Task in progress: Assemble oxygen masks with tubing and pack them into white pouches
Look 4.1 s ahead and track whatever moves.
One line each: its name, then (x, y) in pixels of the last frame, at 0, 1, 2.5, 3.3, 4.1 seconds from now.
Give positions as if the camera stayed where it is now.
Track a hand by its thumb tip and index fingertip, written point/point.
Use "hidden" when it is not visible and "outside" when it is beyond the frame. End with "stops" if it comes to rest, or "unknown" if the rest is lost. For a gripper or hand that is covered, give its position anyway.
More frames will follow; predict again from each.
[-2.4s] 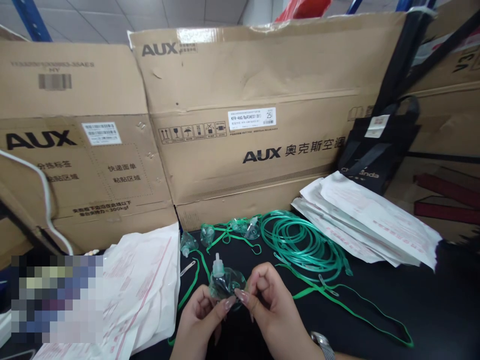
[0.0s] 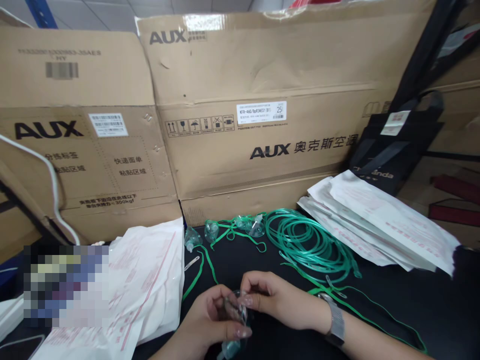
clear green oxygen mask: (235, 320) (244, 335) (238, 330) (239, 335) (240, 320)
left hand: (249, 336)/(238, 307) (239, 302)/(239, 321) (234, 290)/(235, 316) (234, 300)/(227, 329) (228, 287)/(235, 300)
right hand: (239, 302)/(248, 307) (236, 321)/(247, 310) (243, 317)/(249, 301) (240, 327)/(248, 309) (248, 304)/(248, 296)

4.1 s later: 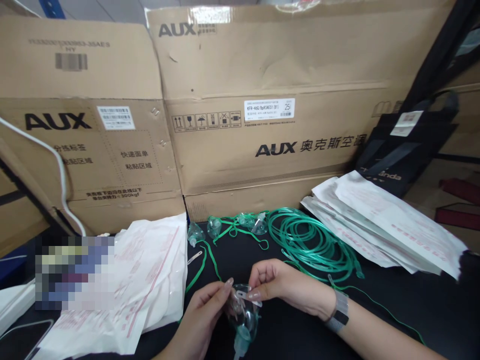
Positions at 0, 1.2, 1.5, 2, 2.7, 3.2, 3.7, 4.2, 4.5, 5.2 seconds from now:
clear green oxygen mask: (243, 314) (235, 297) (228, 294) (232, 289) (240, 288) (240, 293) (242, 310) (239, 312) (237, 320) (236, 326)
green elastic strap: (249, 234) (250, 234) (250, 235) (245, 239) (246, 246) (243, 246) (247, 248) (248, 247) (245, 247) (245, 248)
left hand: (232, 282)/(239, 295) (248, 309)/(233, 296) (244, 302)/(232, 284) (247, 311)/(233, 274) (238, 291)/(236, 277) (236, 290)/(235, 273) (239, 293)/(243, 287) (235, 284)/(234, 304) (236, 285)/(227, 309) (240, 289)/(227, 313)
right hand: (252, 299)/(251, 291) (265, 248)/(264, 244) (265, 247)/(269, 249) (264, 241)/(260, 241) (245, 284)/(248, 290) (245, 282)/(249, 293) (251, 291)/(249, 303) (253, 289)/(252, 299) (249, 296)/(248, 306) (253, 304)/(251, 314)

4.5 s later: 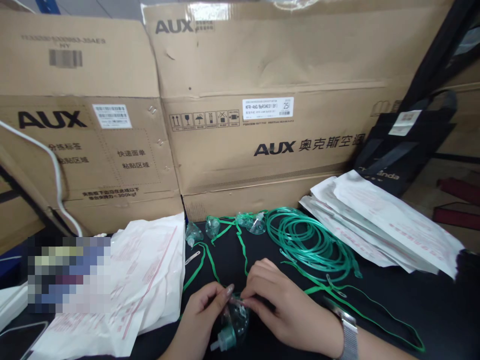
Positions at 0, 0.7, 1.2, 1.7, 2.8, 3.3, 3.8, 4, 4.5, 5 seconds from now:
clear green oxygen mask: (234, 321) (233, 327) (235, 330) (235, 327) (240, 316) (242, 319) (241, 304) (239, 303) (239, 306) (244, 316)
left hand: (234, 285)/(225, 310) (238, 289)/(224, 314) (236, 293)/(226, 317) (235, 293)/(227, 317) (242, 304)/(243, 301) (246, 316)/(232, 284) (242, 305)/(238, 284) (239, 301)/(236, 277) (240, 302)/(235, 273) (245, 315)/(229, 268)
right hand: (247, 296)/(245, 306) (250, 304)/(248, 315) (250, 310)/(248, 318) (250, 309)/(246, 316) (246, 292)/(250, 295) (239, 295)/(243, 300) (243, 297)/(236, 287) (247, 292)/(237, 280) (248, 286)/(240, 277) (241, 297)/(236, 291)

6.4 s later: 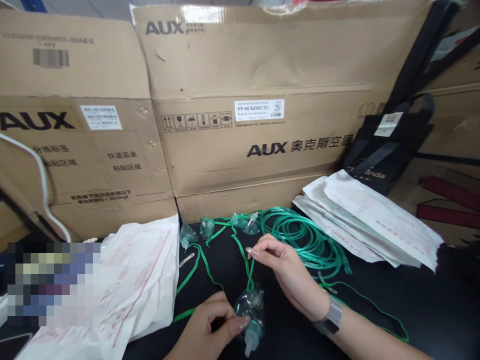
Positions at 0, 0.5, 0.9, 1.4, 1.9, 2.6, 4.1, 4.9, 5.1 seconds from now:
clear green oxygen mask: (250, 313) (215, 264) (219, 279) (215, 278) (216, 277) (209, 275) (225, 283) (229, 286) (229, 287)
green elastic strap: (244, 255) (246, 245) (260, 235) (264, 223) (266, 245) (278, 253) (267, 278) (256, 283) (256, 284)
left hand: (245, 315)/(230, 339) (208, 270)/(204, 297) (207, 275)/(207, 296) (203, 272)/(207, 287) (205, 272)/(209, 283) (195, 268)/(201, 276) (220, 281)/(223, 279) (220, 282)/(221, 273) (220, 282)/(221, 270)
right hand: (247, 254)/(251, 260) (263, 231)/(254, 236) (296, 203)/(294, 200) (300, 218)/(292, 195) (277, 218)/(282, 224) (304, 200)/(302, 212) (249, 257)/(242, 265) (242, 266)/(243, 280) (241, 270)/(245, 274)

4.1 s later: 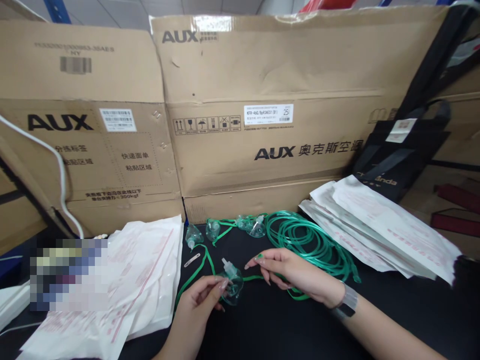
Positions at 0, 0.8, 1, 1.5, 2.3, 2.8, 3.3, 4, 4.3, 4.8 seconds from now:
clear green oxygen mask: (231, 285) (235, 288) (235, 289) (235, 285) (223, 275) (224, 277) (228, 278) (240, 297) stops
green elastic strap: (274, 282) (263, 286) (263, 287) (277, 280) (268, 280) (273, 283) (281, 288) (253, 318) stops
left hand: (226, 282)/(229, 281) (227, 283)/(227, 275) (226, 283)/(227, 272) (230, 288)/(228, 272) (219, 278)/(215, 261) (222, 278)/(218, 271) (222, 281)/(221, 274) (230, 296)/(239, 290) (229, 296)/(238, 295) (229, 295)/(238, 296)
right hand: (255, 260)/(248, 267) (249, 268)/(249, 283) (248, 272)/(251, 276) (259, 249)/(255, 250) (235, 327)/(224, 318) outside/(211, 349) (224, 348)/(210, 342) (249, 295)/(243, 303) (249, 297)/(243, 305) (250, 298)/(241, 307)

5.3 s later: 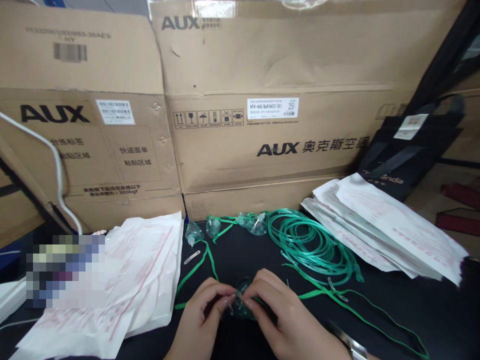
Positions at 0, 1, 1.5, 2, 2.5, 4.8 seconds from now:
clear green oxygen mask: (241, 300) (242, 301) (246, 305) (249, 315) (248, 321) hidden
green elastic strap: (252, 319) (247, 302) (245, 294) (275, 342) (277, 341) hidden
left hand: (230, 295)/(239, 297) (231, 299)/(239, 301) (237, 298)/(243, 299) (234, 301)/(240, 312) (234, 302)/(239, 313) unknown
right hand: (252, 299)/(242, 306) (263, 311)/(244, 306) (259, 299)/(244, 303) (247, 302)/(242, 290) (241, 302)/(248, 298) unknown

